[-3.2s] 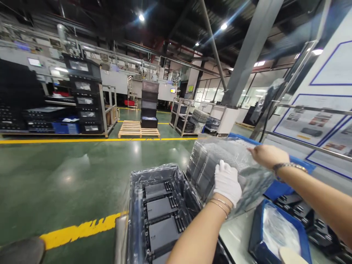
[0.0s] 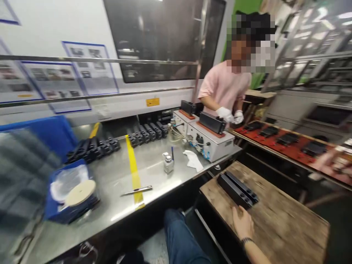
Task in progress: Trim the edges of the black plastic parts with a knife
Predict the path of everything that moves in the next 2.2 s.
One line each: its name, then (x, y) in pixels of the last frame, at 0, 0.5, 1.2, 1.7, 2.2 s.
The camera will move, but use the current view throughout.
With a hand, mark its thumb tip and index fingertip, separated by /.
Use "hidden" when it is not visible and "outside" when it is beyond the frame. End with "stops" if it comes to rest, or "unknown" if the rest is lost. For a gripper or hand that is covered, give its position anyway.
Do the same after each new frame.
silver utility knife: (136, 191) (136, 191) (136, 191) (141, 194) outside
black plastic housing: (234, 191) (232, 193) (144, 252) outside hidden
right hand: (229, 205)/(233, 205) (239, 193)/(243, 195) (145, 231)/(145, 218) (142, 196)/(146, 198) (138, 258)/outside

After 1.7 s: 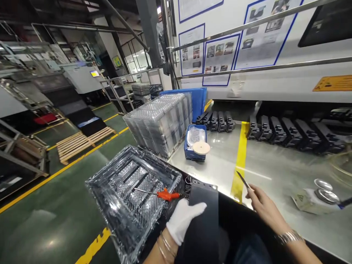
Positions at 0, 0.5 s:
silver utility knife: (246, 184) (243, 236)
right hand: (241, 184)/(241, 189) (245, 236)/(235, 228)

